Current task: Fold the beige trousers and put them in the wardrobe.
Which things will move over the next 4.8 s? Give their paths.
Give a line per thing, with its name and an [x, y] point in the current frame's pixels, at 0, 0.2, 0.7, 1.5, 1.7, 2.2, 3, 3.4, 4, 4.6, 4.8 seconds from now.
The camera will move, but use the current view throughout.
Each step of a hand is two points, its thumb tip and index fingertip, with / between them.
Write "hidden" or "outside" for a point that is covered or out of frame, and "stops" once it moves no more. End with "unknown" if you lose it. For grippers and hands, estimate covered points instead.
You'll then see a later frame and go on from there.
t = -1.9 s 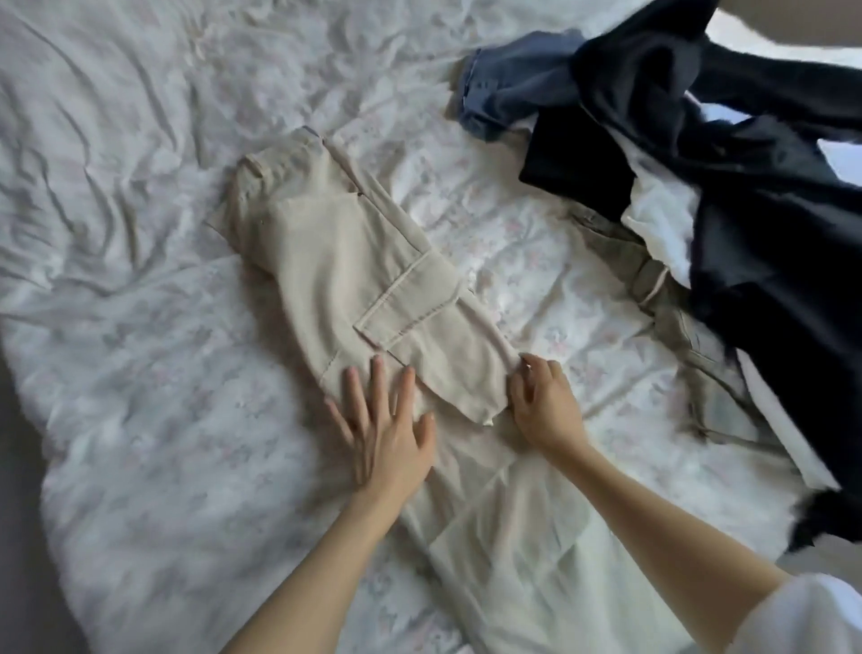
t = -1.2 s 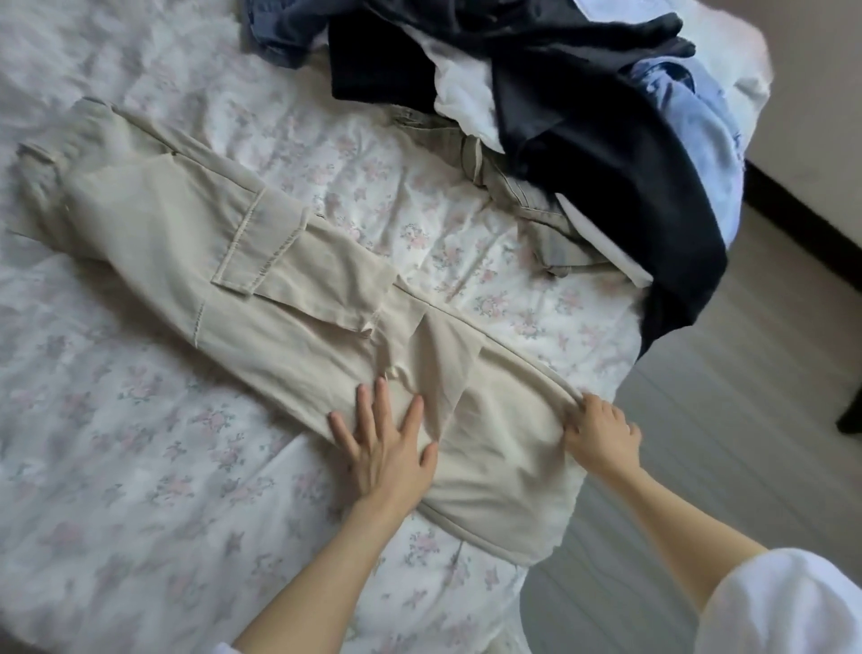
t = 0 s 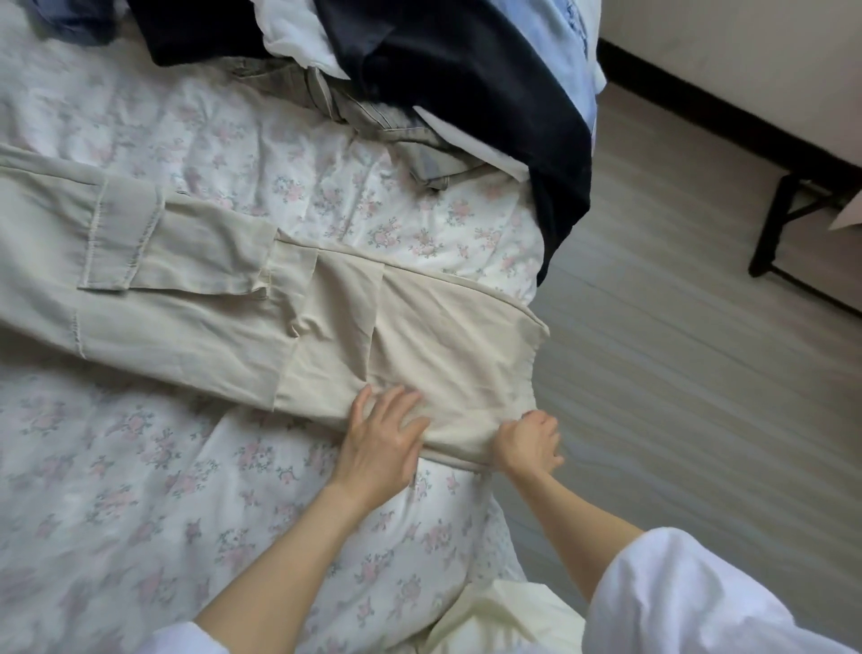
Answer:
beige cargo trousers: [236, 303] [246, 315] [246, 315] [246, 315] [246, 315] [192, 292] [307, 312] [296, 334] [313, 318] [311, 330] [312, 331]
left hand: [414, 435]/[420, 420] [363, 407]/[355, 364] [200, 337]/[205, 316] outside outside outside [137, 357]/[162, 311] [92, 291]/[93, 270] [119, 271]/[54, 246] [48, 318]/[59, 323] [36, 342]/[44, 343]
right hand: [518, 424]/[530, 417] [425, 384]/[423, 345] [254, 297]/[244, 272] [53, 238]/[22, 203] [52, 240]/[28, 209] [51, 207]/[48, 211] [191, 236]/[196, 219] [171, 288]/[147, 252] [78, 221]/[98, 205] [173, 263]/[156, 229] [175, 257]/[166, 224]

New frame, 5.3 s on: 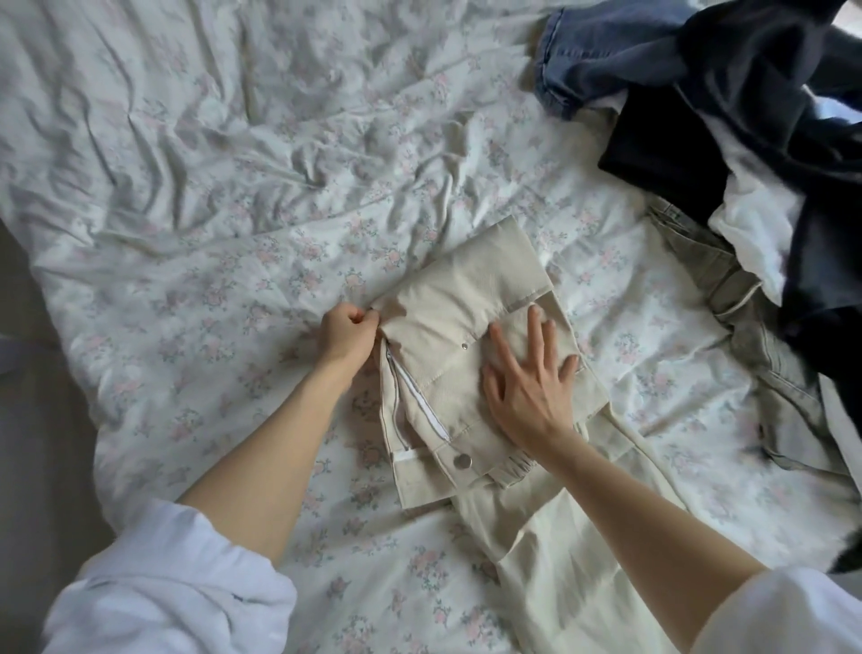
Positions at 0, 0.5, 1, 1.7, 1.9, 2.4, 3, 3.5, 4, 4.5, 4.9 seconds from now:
beige cargo trousers: [501, 432] [502, 425] [533, 437] [485, 405] [485, 411] [518, 452] [512, 473] [505, 446] [508, 447] [503, 450] [501, 455]
left hand: [373, 312]/[374, 326] [424, 289]/[407, 283] [475, 347]/[447, 304] [261, 253]/[266, 182] [331, 392]/[337, 319] [503, 602]/[510, 525] [380, 379]/[355, 392] [298, 373]/[315, 401] [327, 379]/[345, 408] [374, 369]/[366, 350] [425, 351]/[380, 323]
right hand: [486, 364]/[494, 318] [516, 377]/[523, 336] [565, 261]/[570, 275] [461, 188]/[464, 158] [480, 262]/[474, 232] [613, 460]/[611, 453] [532, 334]/[531, 320] [484, 276]/[484, 276] [487, 262]/[494, 272] [477, 305]/[467, 272] [459, 361]/[467, 309]

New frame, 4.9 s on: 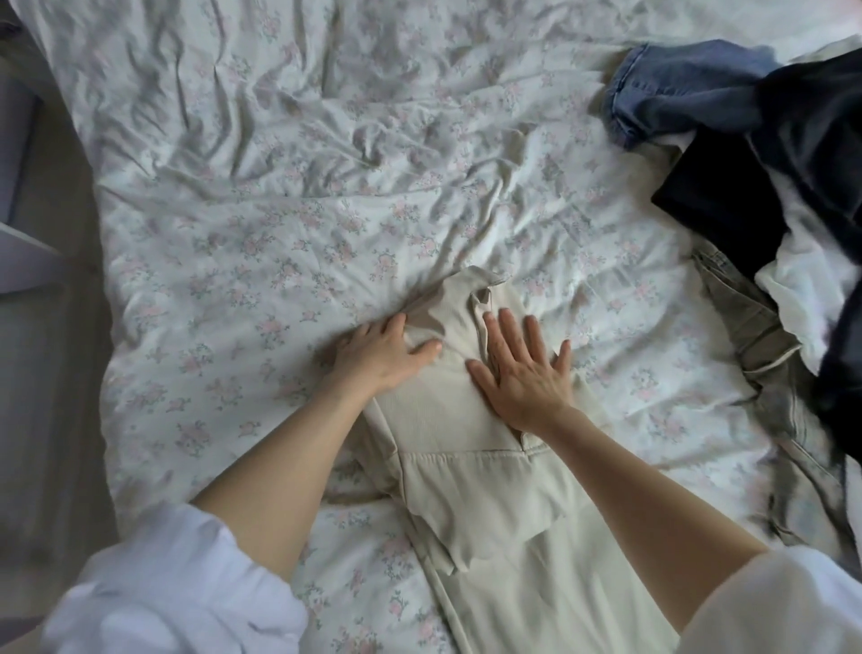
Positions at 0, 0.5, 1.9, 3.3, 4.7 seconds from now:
beige cargo trousers: [492, 465] [488, 490] [538, 539] [558, 591] [524, 531]
left hand: [440, 340]/[401, 306] [431, 406]/[415, 389] outside/[539, 653] [436, 588]/[449, 631] outside/[532, 559]
right hand: [471, 357]/[490, 309] [503, 452]/[551, 403] [680, 607]/[709, 584] [638, 462]/[624, 488] [607, 430]/[601, 434]

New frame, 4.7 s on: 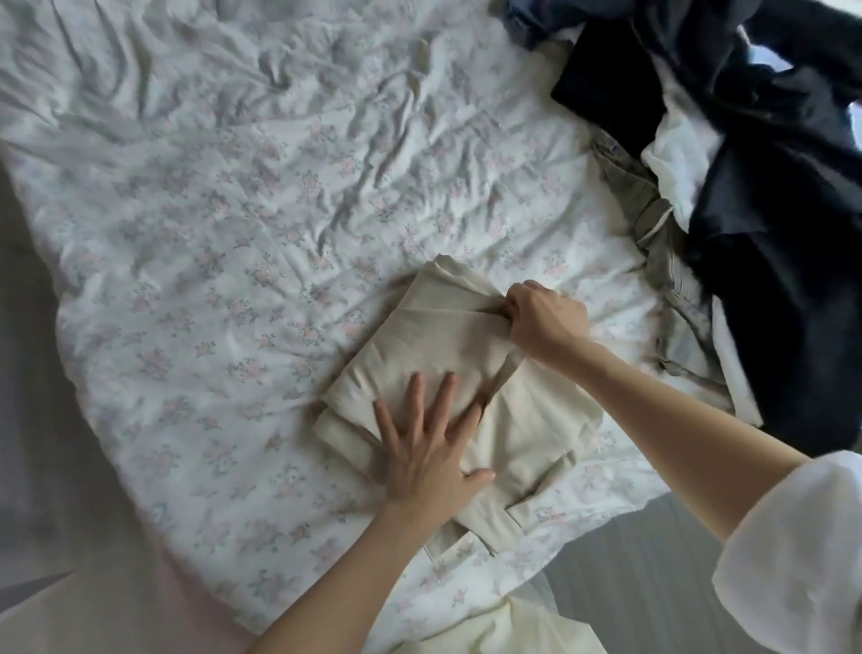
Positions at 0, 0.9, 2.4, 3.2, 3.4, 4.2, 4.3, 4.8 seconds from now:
left hand: [490, 488]/[469, 415] [458, 337]/[402, 286] [407, 335]/[403, 322] unknown
right hand: [515, 298]/[513, 304] [533, 427]/[570, 398] [530, 398]/[545, 376] unknown

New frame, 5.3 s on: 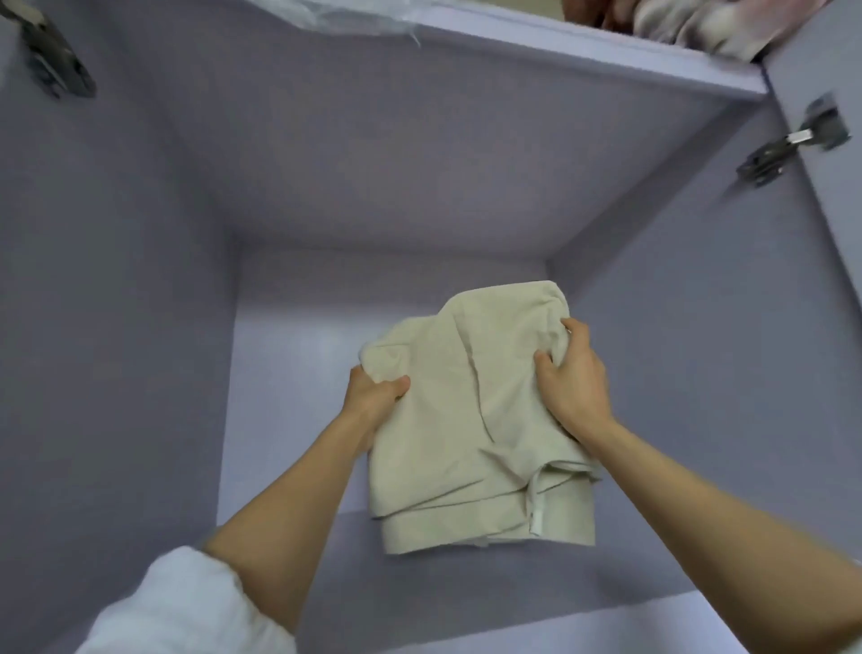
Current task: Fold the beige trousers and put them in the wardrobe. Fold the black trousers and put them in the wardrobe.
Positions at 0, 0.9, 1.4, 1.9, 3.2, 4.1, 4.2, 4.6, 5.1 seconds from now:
beige cargo trousers: [478, 425] [336, 508] [288, 503] [342, 510] hidden hidden hidden hidden hidden
left hand: [406, 377]/[388, 367] [341, 541]/[333, 491] [287, 541]/[279, 492] [214, 593]/[198, 529] unknown
right hand: [542, 347]/[562, 318] [355, 549]/[356, 494] [306, 537]/[313, 490] [280, 539]/[255, 531] unknown

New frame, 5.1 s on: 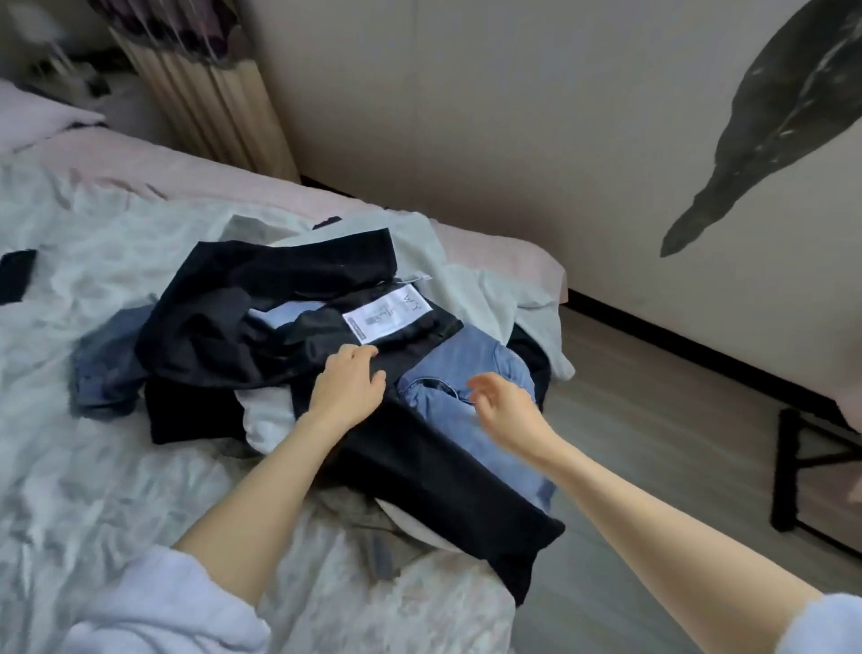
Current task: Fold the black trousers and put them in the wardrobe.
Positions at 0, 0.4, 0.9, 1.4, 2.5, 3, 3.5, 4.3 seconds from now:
black trousers with tag: [317, 353] [320, 356] [352, 354] [418, 457] hidden hidden hidden hidden
left hand: [380, 368]/[372, 345] [401, 328]/[392, 317] [324, 287]/[323, 291] [344, 358]/[349, 354] unknown
right hand: [481, 391]/[466, 381] [458, 322]/[457, 325] [430, 302]/[427, 301] [582, 337]/[572, 356] unknown

